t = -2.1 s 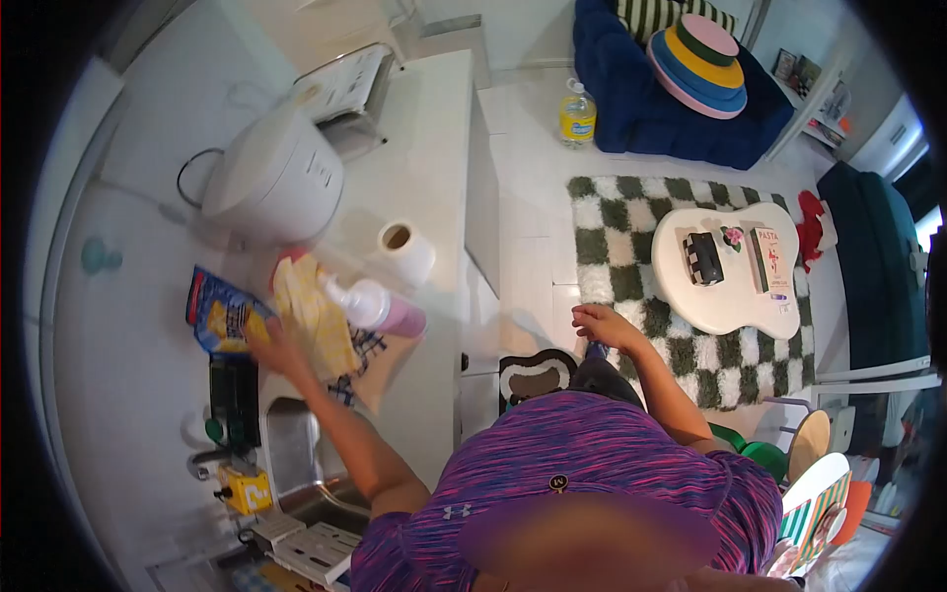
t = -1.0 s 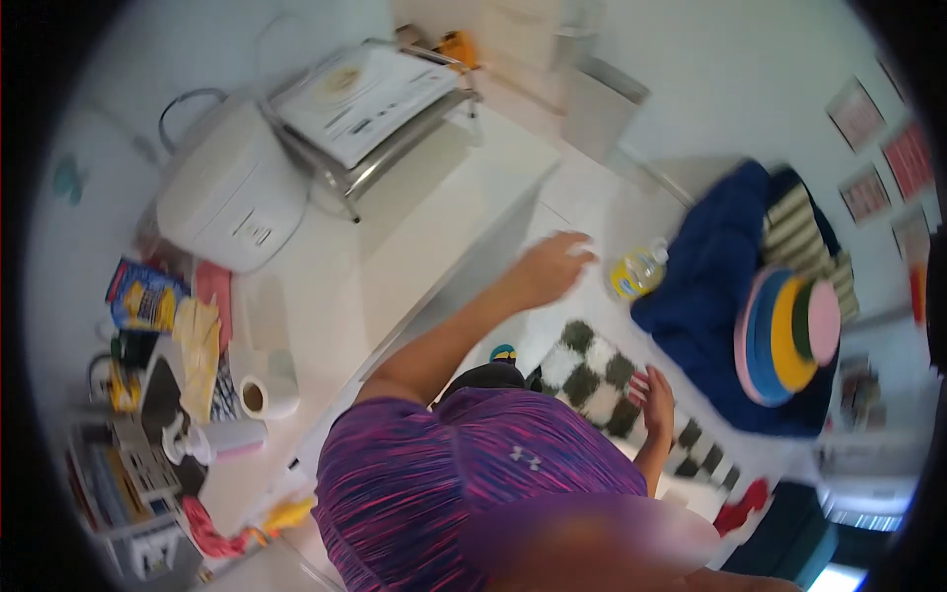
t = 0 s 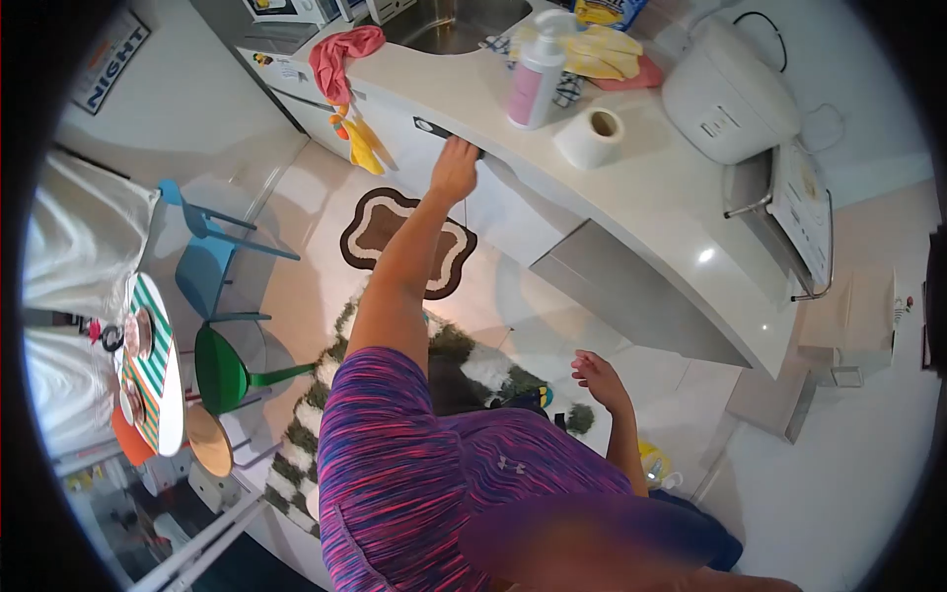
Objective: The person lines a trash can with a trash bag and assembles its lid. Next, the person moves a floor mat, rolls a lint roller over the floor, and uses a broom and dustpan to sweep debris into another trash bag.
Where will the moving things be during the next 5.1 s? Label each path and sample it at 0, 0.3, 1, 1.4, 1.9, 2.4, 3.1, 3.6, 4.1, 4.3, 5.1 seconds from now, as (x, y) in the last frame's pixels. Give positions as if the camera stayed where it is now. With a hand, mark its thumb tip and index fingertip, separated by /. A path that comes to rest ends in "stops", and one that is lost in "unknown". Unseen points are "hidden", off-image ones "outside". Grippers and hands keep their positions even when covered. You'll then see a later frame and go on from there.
white cabinet door: (518, 212) (513, 207) (533, 270) (550, 267) (517, 253) (505, 210) stops
roll of black trash bags: hidden hidden hidden hidden (464, 237) (380, 228) (430, 276) (465, 309) (525, 357) (562, 374) (660, 374)
black trash bag: hidden hidden hidden hidden hidden hidden (496, 281) (604, 445) (635, 515) (648, 521) (636, 479)
left hand: (470, 165)/(477, 143) (450, 175)/(460, 149) (484, 218)/(489, 211) (517, 179)/(513, 171) (462, 243)/(465, 242) (362, 206)/(385, 217) unknown
right hand: (585, 357)/(580, 352) (489, 278)/(493, 271) (512, 279)/(519, 262) (520, 287)/(533, 272) (469, 266)/(485, 241) (387, 246)/(381, 188) (563, 296)/(575, 305) (746, 561)/(737, 546) outside outside (686, 453)/(680, 445)

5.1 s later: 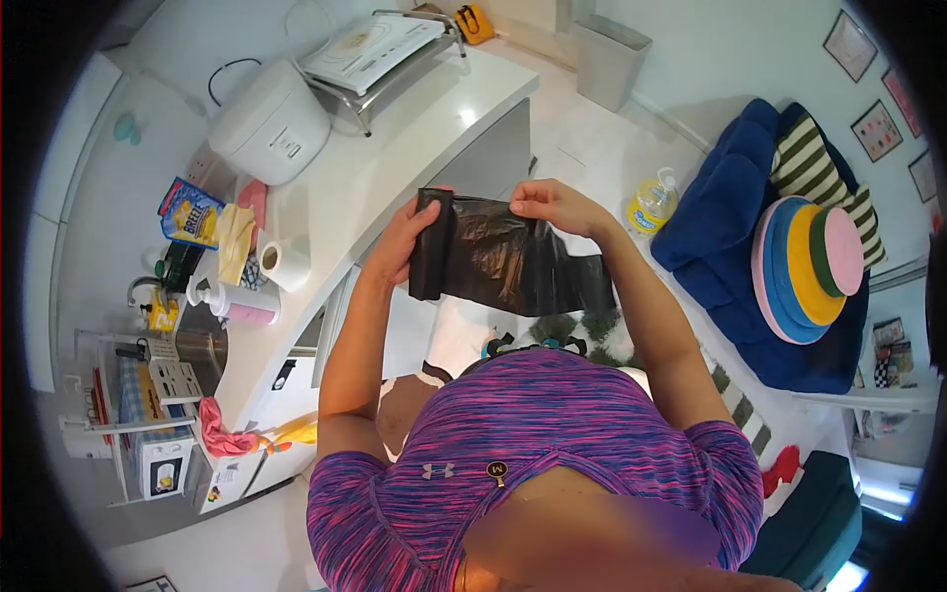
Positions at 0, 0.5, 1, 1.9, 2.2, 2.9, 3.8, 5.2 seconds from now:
roll of black trash bags: (429, 244) (349, 188) (329, 189) stops
black trash bag: (533, 269) (449, 259) (504, 168) outside (606, 20) (628, 13) (626, 12) outside
left hand: (442, 209)/(452, 191) (342, 158)/(323, 162) (519, 147)/(524, 141) outside outside outside (590, 7)/(592, 12) outside
right hand: (511, 213)/(509, 216) (457, 213)/(467, 214) (533, 130)/(537, 116) (649, 85)/(640, 92) (675, 57)/(670, 65) (653, 18)/(650, 24) (643, 0)/(641, 4) outside

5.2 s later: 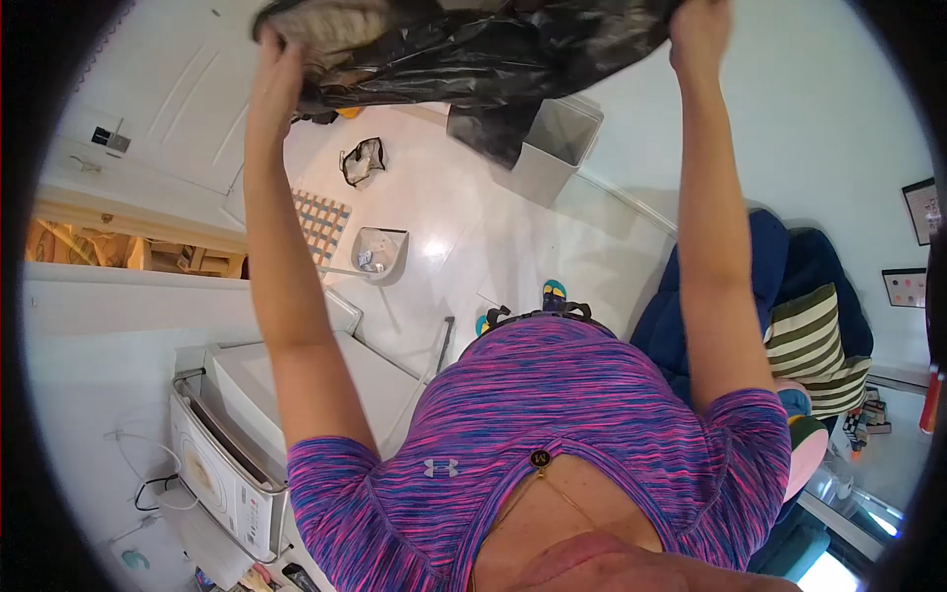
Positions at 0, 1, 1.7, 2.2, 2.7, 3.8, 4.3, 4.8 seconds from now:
black trash bag: (473, 59) (469, 161) (430, 135) (522, 114) (637, 115) (550, 107) (589, 100) (556, 118)
gray rectangular bag retainer ring: hidden (538, 90) (542, 64) (801, 240) (816, 296) (815, 216) hidden hidden
clear plastic scrap: hidden hidden hidden hidden hidden hidden (507, 57) (489, 47)
left hand: (304, 39)/(283, 28) (414, 154)/(395, 138) (380, 148)/(356, 131) (472, 108)/(466, 78) (601, 76)/(585, 42) (527, 145)/(514, 125) (579, 135)/(584, 129) (551, 145)/(539, 142)
right hand: outside (566, 144)/(565, 145) (584, 125)/(584, 124) (766, 272)/(767, 275) (771, 314)/(775, 318) (624, 115)/(627, 112) (633, 65)/(647, 68) (496, 63)/(497, 60)

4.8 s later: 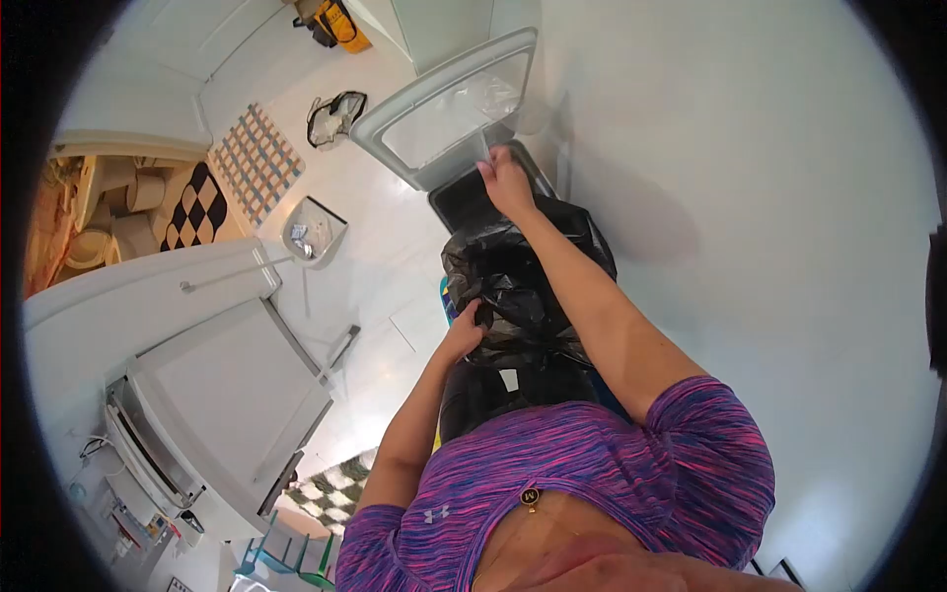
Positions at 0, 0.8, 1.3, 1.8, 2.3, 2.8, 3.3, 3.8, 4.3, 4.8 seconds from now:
black trash bag: (521, 281) (519, 300) (521, 284) (473, 273) (518, 228) (528, 252) (512, 247) (494, 223) (494, 221) (509, 229)
clear plastic scrap: (496, 130) (502, 183) hidden hidden hidden hidden hidden hidden hidden hidden
left hand: (486, 328)/(482, 301) (474, 342)/(469, 311) (470, 313)/(454, 291) (405, 332)/(371, 315) (502, 278)/(471, 250) (492, 272)/(472, 242) (433, 233)/(423, 217) (420, 192)/(425, 195) (403, 217)/(426, 211) (501, 300)/(499, 303)
right hand: (490, 164)/(497, 154) (498, 219)/(501, 217) (540, 224)/(552, 203) (492, 253)/(490, 245) (540, 252)/(529, 249) (519, 219)/(520, 197) (535, 187)/(533, 182) (514, 132)/(515, 133) (520, 122)/(518, 117) (573, 255)/(585, 256)

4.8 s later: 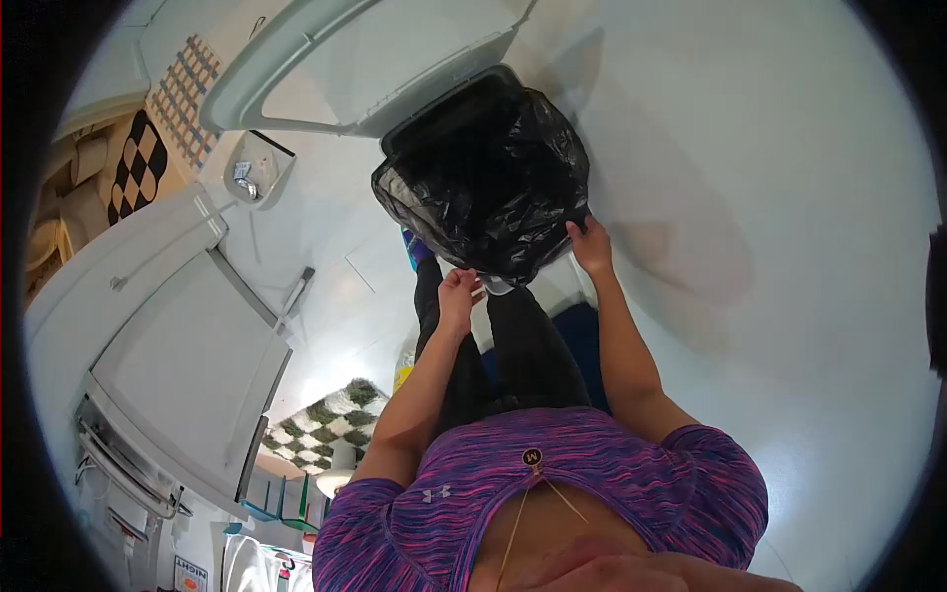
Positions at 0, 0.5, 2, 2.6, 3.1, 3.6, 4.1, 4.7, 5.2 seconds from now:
black trash bag: (488, 181) (499, 210) (485, 198) (496, 196) (486, 192) (483, 181) (480, 162) (450, 164) (442, 163)
left hand: (474, 272)/(472, 276) (470, 284)/(468, 288) (400, 188)/(394, 179) (390, 181)/(393, 180) (382, 169)/(380, 159) (377, 158)/(379, 157) (386, 160)/(367, 145) (358, 150)/(353, 142) (335, 125)/(335, 115)
right hand: (569, 221)/(581, 222) (580, 237)/(582, 235) (562, 169)/(576, 149) (603, 207)/(600, 206) (537, 108)/(533, 94) (520, 73)/(506, 54) (509, 60)/(490, 47) (482, 50)/(471, 44) (480, 51)/(472, 40)

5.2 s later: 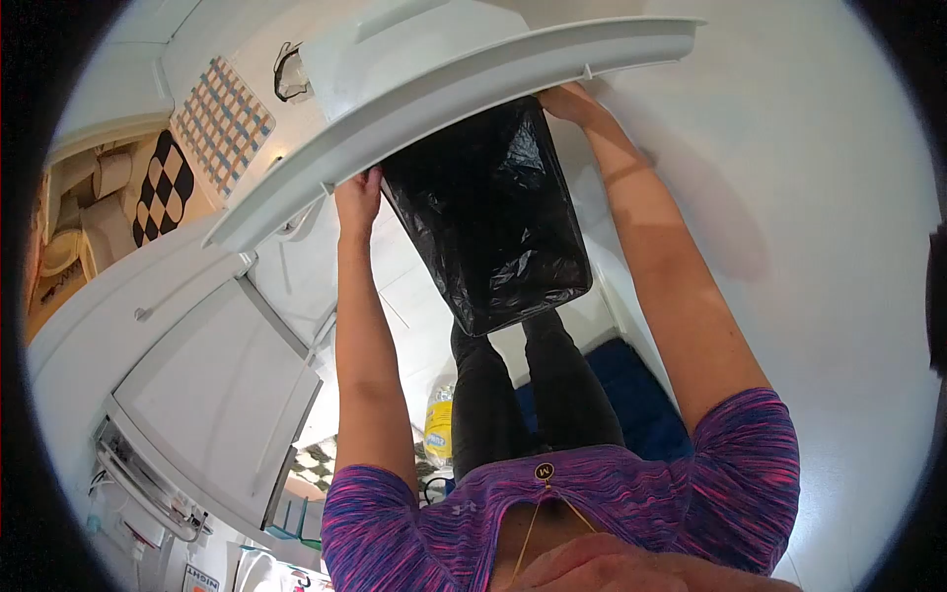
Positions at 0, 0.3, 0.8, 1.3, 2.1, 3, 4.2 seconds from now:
black trash bag: (488, 212) (483, 212) (490, 232) (501, 275) (496, 251) (482, 251) (465, 231)
gray hinged trash can lid: (444, 96) (444, 96) (460, 170) (473, 218) (449, 155) (449, 138) (427, 80)
gray trash can: (488, 207) (488, 207) (488, 207) (488, 207) (498, 264) (477, 260) (467, 240)
left hand: (373, 167)/(372, 155) (363, 151)/(360, 143) (373, 161)/(369, 152) (377, 209)/(349, 200) (400, 195)/(391, 182) (383, 168)/(378, 167) (379, 142)/(395, 143)
right hand: (526, 89)/(516, 77) (522, 83)/(516, 76) (522, 95)/(520, 88) (513, 96)/(511, 95) (522, 90)/(514, 84) (520, 101)/(514, 101) (525, 117)/(523, 126)

